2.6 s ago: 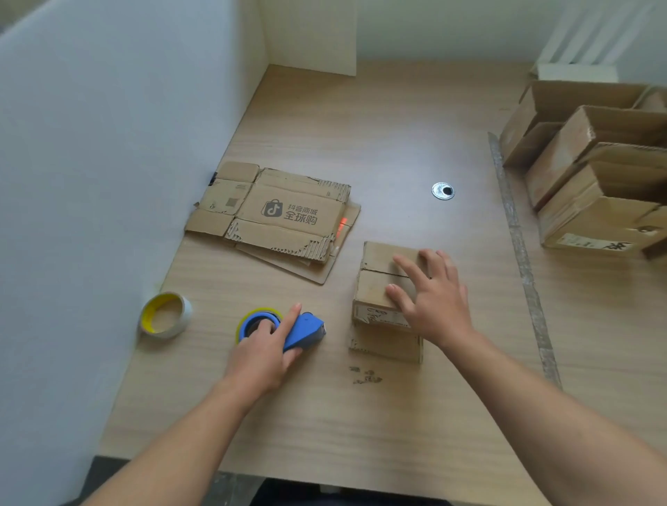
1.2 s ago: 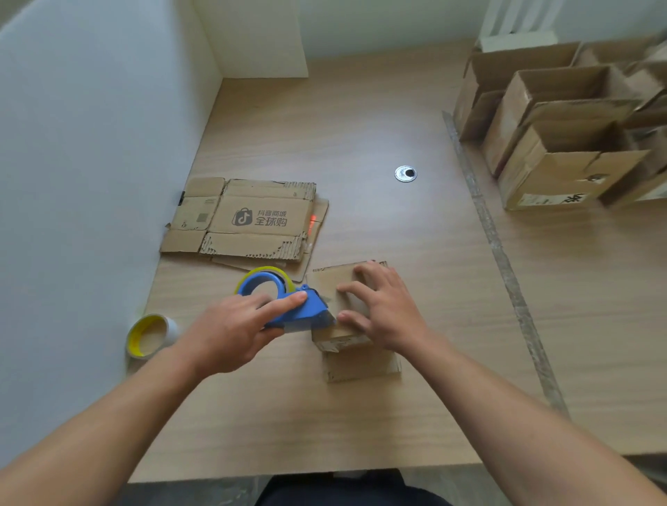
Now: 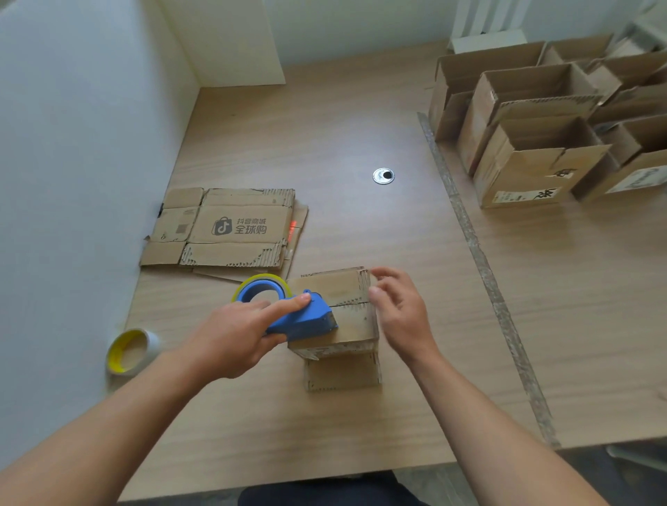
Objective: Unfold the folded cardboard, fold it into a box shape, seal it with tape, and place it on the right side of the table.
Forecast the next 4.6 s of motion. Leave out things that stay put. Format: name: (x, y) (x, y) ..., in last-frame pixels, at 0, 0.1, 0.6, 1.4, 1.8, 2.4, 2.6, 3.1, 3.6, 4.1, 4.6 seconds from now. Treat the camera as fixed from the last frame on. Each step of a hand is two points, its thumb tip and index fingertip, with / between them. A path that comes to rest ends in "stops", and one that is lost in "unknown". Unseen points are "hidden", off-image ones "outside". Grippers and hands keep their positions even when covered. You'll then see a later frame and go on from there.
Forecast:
blue tape dispenser: (288, 312) (285, 313) (291, 310) (290, 311) (291, 307) (266, 310) (216, 310) (207, 318) (189, 326) (238, 331) (248, 329)
small cardboard box: (336, 321) (337, 321) (337, 321) (337, 321) (336, 320) (331, 321) (324, 320) (312, 318) stops
left hand: (287, 330)/(299, 294) (285, 331)/(299, 295) (292, 324)/(308, 287) (291, 326)/(309, 291) (293, 319)/(313, 283) (261, 307)/(295, 272) (218, 307)/(252, 274) (206, 314)/(244, 290) (193, 324)/(226, 308) (244, 324)/(269, 311) (263, 315)/(271, 305)
right hand: (371, 289)/(369, 302) (388, 288)/(385, 303) (382, 293)/(391, 307) (371, 298)/(382, 308) (357, 292)/(375, 308) (357, 291)/(365, 276) (358, 290)/(366, 276) (351, 287)/(361, 283) (358, 288)/(361, 284) (357, 290)/(367, 287) (356, 288)/(356, 287)

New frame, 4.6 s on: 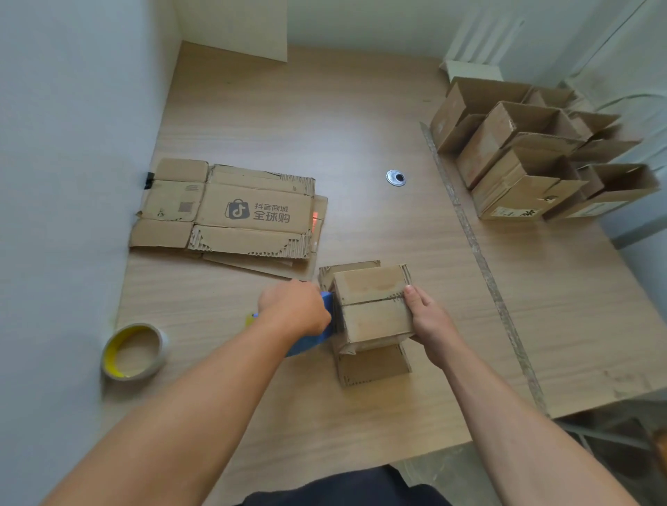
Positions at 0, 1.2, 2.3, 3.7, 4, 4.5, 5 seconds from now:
blue tape dispenser: (295, 324) (308, 317) (356, 317) (383, 300) (383, 302) (377, 305) (343, 325)
small cardboard box: (370, 314) (381, 303) (404, 299) stops
left hand: (316, 310)/(316, 300) (307, 322)/(313, 269) (345, 342)/(378, 300) (369, 320)/(406, 280) (368, 320)/(403, 280) (366, 309)/(398, 264) (348, 322)/(380, 290)
right hand: (406, 286)/(397, 284) (379, 348)/(368, 312) (384, 300)/(367, 279) (410, 289)/(406, 288) (412, 279)/(412, 289) (438, 280)/(434, 293) (469, 308)/(471, 316)

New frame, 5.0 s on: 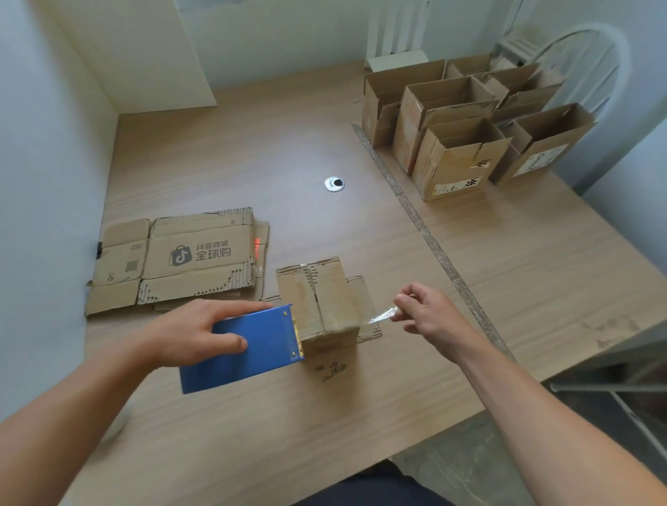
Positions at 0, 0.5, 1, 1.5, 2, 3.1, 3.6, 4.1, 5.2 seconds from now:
blue tape dispenser: (241, 347) (235, 354) (242, 348) (243, 348) (246, 351) (228, 356) (238, 339) (242, 338) (234, 339)
small cardboard box: (321, 307) (321, 307) (321, 307) (316, 302) (313, 301) (300, 299) (306, 293) (310, 288) (312, 284)
left hand: (244, 344)/(278, 304) (243, 348)/(273, 314) (249, 338)/(281, 309) (252, 340)/(281, 309) (253, 344)/(281, 312) (235, 347)/(252, 310) (243, 326)/(257, 289) (249, 325)/(265, 291) (237, 325)/(250, 290)
right hand: (398, 297)/(398, 304) (386, 315)/(387, 317) (356, 312)/(355, 313) (353, 300)/(348, 316) (340, 307)/(346, 296) (324, 309)/(336, 296) (316, 317)/(339, 307) (324, 316)/(348, 268) (304, 321)/(285, 305)

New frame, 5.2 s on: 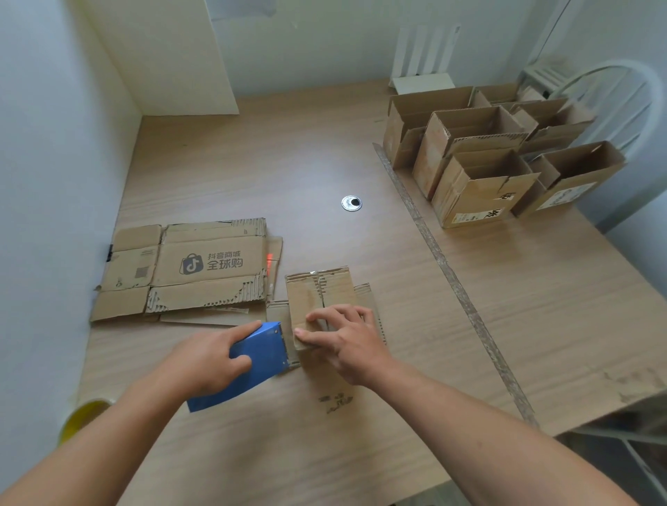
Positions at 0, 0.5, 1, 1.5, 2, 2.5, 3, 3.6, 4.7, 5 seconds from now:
blue tape dispenser: (240, 365) (251, 349) (232, 364) (238, 358) (240, 359) (245, 358) (249, 357) (260, 357) (270, 386) (255, 369)
small cardboard box: (325, 313) (325, 316) (327, 315) (329, 344) (354, 340) (355, 325) (341, 317) stops
left hand: (245, 350)/(260, 313) (266, 343)/(276, 309) (231, 350)/(237, 308) (237, 343)/(241, 300) (241, 347)/(243, 302) (247, 351)/(244, 302) (256, 350)/(250, 300) (267, 378)/(280, 321) (275, 395)/(305, 341) (273, 364)/(295, 329)
right hand: (313, 350)/(296, 331) (307, 349)/(295, 336) (294, 340)/(291, 311) (311, 352)/(316, 298) (313, 349)/(326, 308) (339, 353)/(325, 311) (357, 350)/(324, 320) (335, 340)/(327, 309) (391, 341)/(398, 356) (394, 333)/(403, 349)

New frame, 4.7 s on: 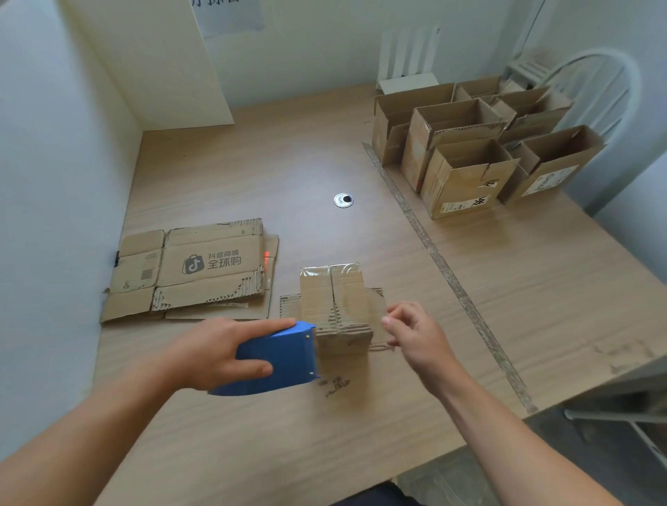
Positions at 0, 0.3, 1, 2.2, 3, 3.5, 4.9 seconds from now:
blue tape dispenser: (265, 360) (252, 349) (262, 342) (263, 343) (258, 340) (208, 346) (227, 365)
small cardboard box: (335, 309) (335, 309) (335, 309) (335, 309) (328, 294) (328, 294) (324, 300)
left hand: (270, 367)/(296, 319) (268, 344)/(288, 312) (280, 335)/(295, 309) (280, 336)/(296, 307) (271, 335)/(288, 304) (224, 336)/(247, 307) (238, 368)/(230, 326)
right hand: (380, 320)/(386, 332) (383, 314)/(391, 327) (369, 316)/(373, 325) (367, 333)/(376, 333) (329, 317)/(321, 300) (333, 315)/(323, 298) (332, 320)/(327, 294)

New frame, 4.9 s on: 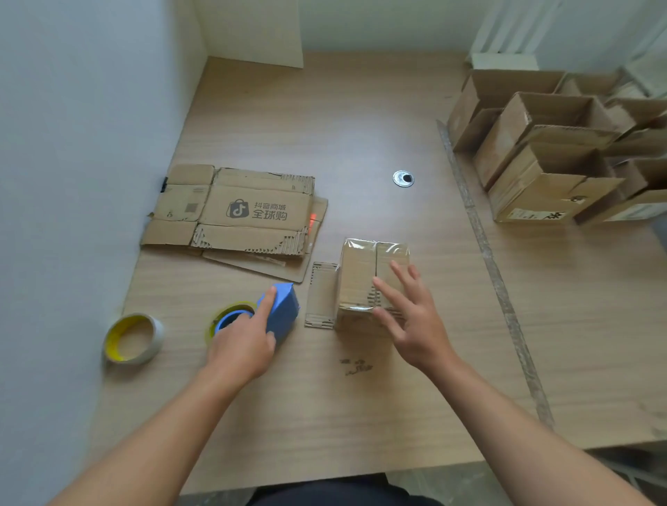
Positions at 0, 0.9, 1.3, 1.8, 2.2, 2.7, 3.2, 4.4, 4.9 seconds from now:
blue tape dispenser: (255, 319) (243, 330) stops
small cardboard box: (371, 282) (365, 274) (369, 274) (369, 280) (382, 319) (381, 322) stops
left hand: (268, 326)/(268, 282) (358, 295)/(336, 279) (333, 286)/(325, 284) (331, 290)/(330, 284) (332, 287)/(342, 293) (351, 301)/(347, 289) (357, 309)/(349, 295) (356, 306)/(351, 290) (358, 302)/(353, 291)
right hand: (376, 306)/(376, 277) (379, 300)/(382, 283) (382, 297)/(390, 283) (390, 304)/(384, 294) (416, 319)/(410, 289) (414, 314)/(413, 294) (400, 296)/(400, 271) (394, 272)/(400, 281) (417, 298)/(403, 288)

